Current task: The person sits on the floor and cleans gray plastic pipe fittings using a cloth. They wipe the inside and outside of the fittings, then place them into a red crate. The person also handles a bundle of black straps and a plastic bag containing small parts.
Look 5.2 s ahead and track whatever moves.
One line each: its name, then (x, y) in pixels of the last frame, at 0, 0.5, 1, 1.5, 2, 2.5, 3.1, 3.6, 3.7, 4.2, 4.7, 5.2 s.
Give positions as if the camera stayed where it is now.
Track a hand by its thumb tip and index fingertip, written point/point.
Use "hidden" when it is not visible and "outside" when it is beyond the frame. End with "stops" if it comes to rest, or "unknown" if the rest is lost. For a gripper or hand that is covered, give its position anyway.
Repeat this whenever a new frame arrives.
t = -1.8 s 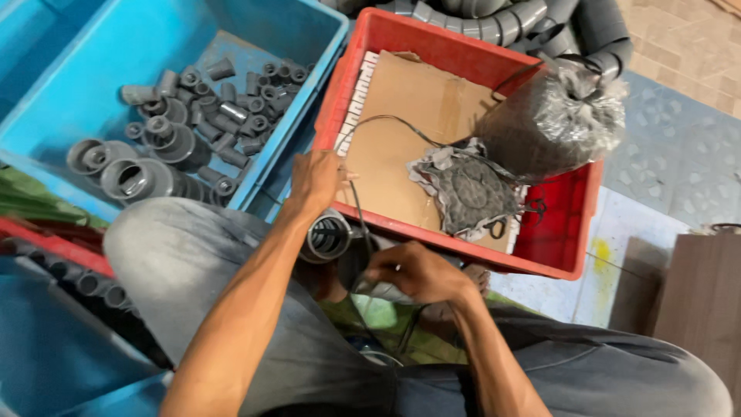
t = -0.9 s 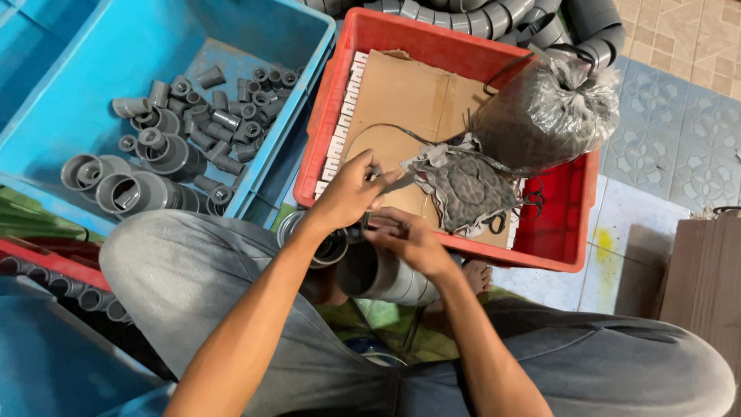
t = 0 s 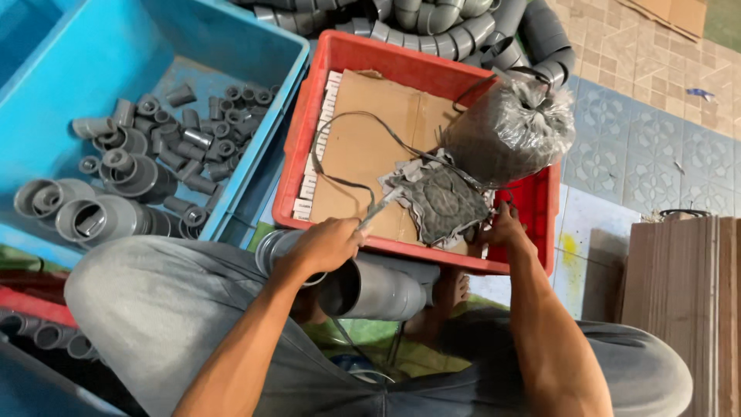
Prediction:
black strap: (368, 199) (361, 190) (367, 186) (372, 186) (375, 184) (375, 177) (399, 169) (410, 170) (409, 174) (386, 158) (359, 183) (387, 196)
black-handled scissors: (477, 232) (468, 236) (474, 240) (486, 246) (508, 280) (514, 323) (506, 290) (485, 271) (481, 277) (472, 287) (402, 303) (411, 292)
dirty gray cloth: (442, 200) (442, 200) (442, 200) (460, 203) (455, 221) (492, 342) stops
left hand: (364, 235)/(359, 250) (366, 216)/(364, 232) (427, 231)/(416, 230) (434, 234)/(420, 234) (432, 231)/(420, 232) (408, 183)/(393, 196) (420, 187)/(406, 210) (453, 197)/(431, 213) (454, 201)/(426, 218) (393, 176)/(376, 199) (374, 177)/(363, 187) (355, 241)/(349, 224)
right hand: (474, 235)/(499, 205) (462, 239)/(475, 219) (446, 245)/(485, 205) (445, 241)/(483, 210) (445, 247)/(465, 250) (473, 272)/(464, 264) (450, 228)/(449, 199) (450, 200)/(432, 190) (455, 192)/(429, 192) (421, 248)/(419, 229) (345, 249)/(359, 234) (357, 242)/(366, 236)

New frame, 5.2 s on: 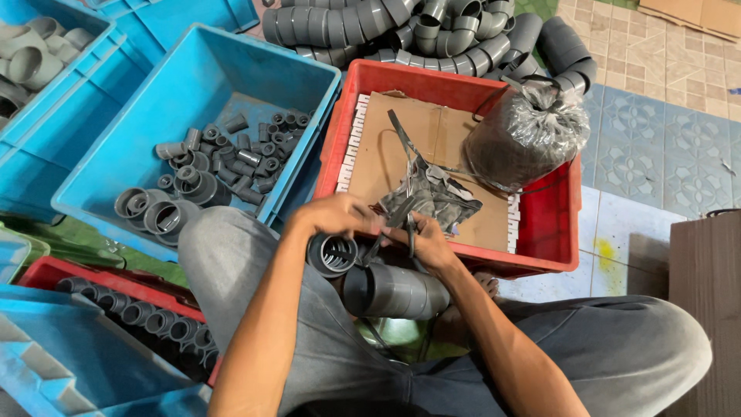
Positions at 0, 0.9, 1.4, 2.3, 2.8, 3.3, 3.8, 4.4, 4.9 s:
black strap: (405, 191) (381, 176) (391, 179) (398, 177) (398, 177) (403, 176) (404, 174) (382, 159) (347, 161)
black-handled scissors: (408, 232) (413, 237) (393, 238) (392, 238) (389, 238) (392, 239) (392, 238) (418, 222) (421, 217)
left hand: (377, 229)/(373, 218) (383, 214)/(368, 226) (387, 216)/(375, 224) (392, 217)/(381, 224) (395, 217)/(384, 224) (397, 219)/(386, 226) (402, 219)/(388, 225) (398, 205)/(385, 210) (353, 268)/(364, 263)
right hand: (379, 232)/(387, 228) (412, 275)/(431, 254) (387, 274)/(401, 253) (389, 270)/(407, 257) (389, 271)/(406, 259) (389, 269)/(404, 259) (390, 266)/(406, 259) (422, 232)/(417, 217) (432, 222)/(436, 217)

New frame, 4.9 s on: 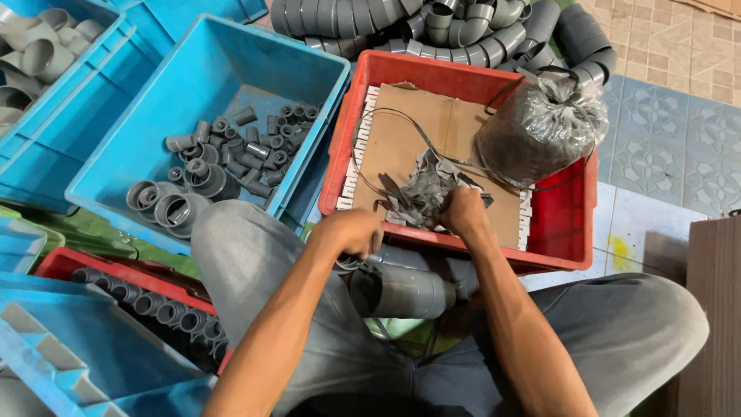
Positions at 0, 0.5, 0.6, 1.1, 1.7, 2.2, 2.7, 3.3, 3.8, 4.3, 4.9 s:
bundle of gray pipe elbows: (391, 287) (396, 288) (394, 289) (383, 288) (407, 260) (440, 214) (445, 145) (445, 106) (441, 111) (441, 133) (455, 74)
left hand: (362, 262)/(372, 257) (382, 254)/(382, 257) (381, 254)/(382, 254) (374, 261)/(374, 253) (388, 258)/(387, 233) (434, 196)/(398, 180) (427, 135)/(417, 115) (399, 167)/(390, 86) (414, 155)/(394, 89) (401, 178)/(391, 115) (396, 123)/(370, 68)
right hand: (442, 216)/(446, 211) (432, 231)/(431, 228) (410, 268)/(412, 249) (387, 323)/(377, 272) (422, 291)/(409, 243) (475, 251)/(448, 162) (464, 188)/(470, 96) (479, 128)/(483, 70) (475, 126)/(488, 73) (475, 200)/(501, 134) (480, 144)/(516, 76)

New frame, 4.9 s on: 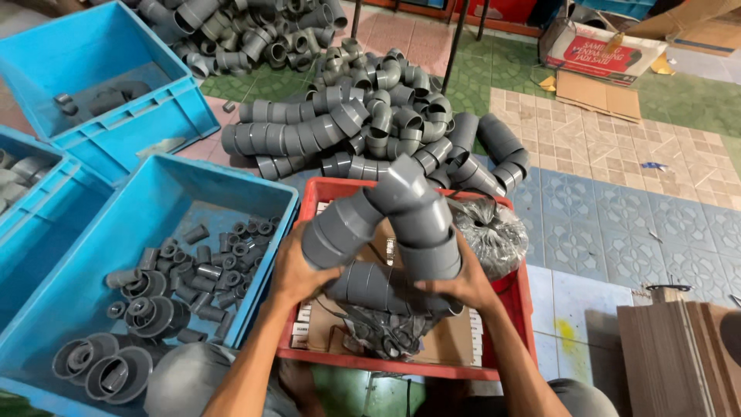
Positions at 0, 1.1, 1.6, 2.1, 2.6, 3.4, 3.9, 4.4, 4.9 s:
bundle of gray pipe elbows: (388, 237) (383, 103) (365, 113) (380, 100) (360, 93) stops
left hand: (341, 272)/(314, 222) (348, 99)/(321, 58) (369, 155)/(343, 159) (374, 119)/(370, 125) (362, 157)/(356, 152) (330, 244)/(324, 228) (308, 283)/(308, 274) (268, 313)/(264, 305) (129, 346)/(93, 360)
right hand: (418, 291)/(442, 223) (399, 103)/(430, 73) (420, 78)/(438, 89) (408, 121)/(429, 131) (386, 117)/(407, 112) (360, 211)/(361, 196) (337, 288)/(346, 273) (292, 313)/(300, 300) (191, 335)/(187, 328)

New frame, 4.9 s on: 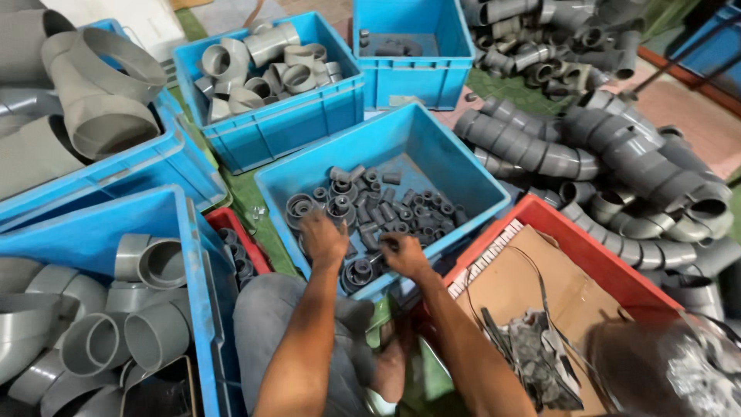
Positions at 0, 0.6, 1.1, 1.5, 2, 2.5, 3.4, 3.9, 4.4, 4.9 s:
gray reducer fitting: hidden (354, 276) (357, 272) (366, 278) (378, 277) (389, 269) (388, 279) (385, 282) (356, 305) (369, 301)
stack of large gray reducer fittings: (324, 241) (321, 242) (331, 238) (335, 243) (348, 249) (363, 253) (337, 258) stops
left hand: (343, 222)/(319, 214) (334, 239)/(306, 216) (353, 239)/(322, 220) (349, 235)/(319, 226) (364, 237)/(332, 234) (384, 237)/(342, 232) (384, 260)/(384, 260) (375, 280)/(372, 285) (357, 297)/(356, 296) (364, 289)/(362, 283)
right hand: (381, 245)/(379, 238) (361, 287)/(357, 271) (365, 262)/(367, 267) (371, 285)/(376, 271) (389, 262)/(395, 262) (402, 258)/(401, 257) (398, 266)/(395, 272) (387, 279)/(394, 263) (360, 293)/(364, 287) (373, 280)/(372, 271)

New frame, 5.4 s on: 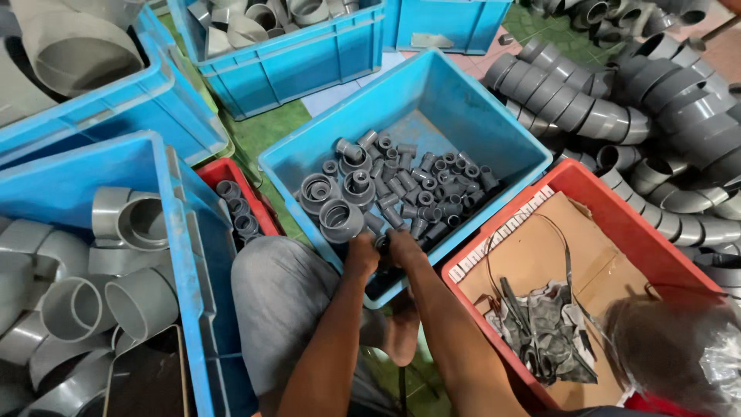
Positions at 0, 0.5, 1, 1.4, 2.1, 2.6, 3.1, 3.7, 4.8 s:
black strap: (540, 215) (540, 215) (540, 215) (540, 215) (536, 271) (531, 280) (561, 318) (554, 307) (520, 267)
gray reducer fitting: (382, 248) (401, 250) (474, 223) (516, 288) (509, 286) (510, 284) (517, 289) (517, 289) (505, 282)
left hand: (372, 246)/(377, 248) (407, 274)/(390, 242) (494, 253)/(461, 213) (535, 279)/(490, 268) (520, 277)/(482, 262) (519, 290)/(522, 267) (571, 367)/(528, 349) (559, 334)/(544, 327) (539, 292)/(529, 294)
right hand: (388, 246)/(384, 233) (385, 251)/(408, 244) (497, 193)/(486, 206) (507, 323)/(521, 308) (570, 315)/(565, 315) (562, 322)/(556, 319) (597, 328)/(585, 324) (602, 325)/(584, 318) (530, 357)/(550, 348)

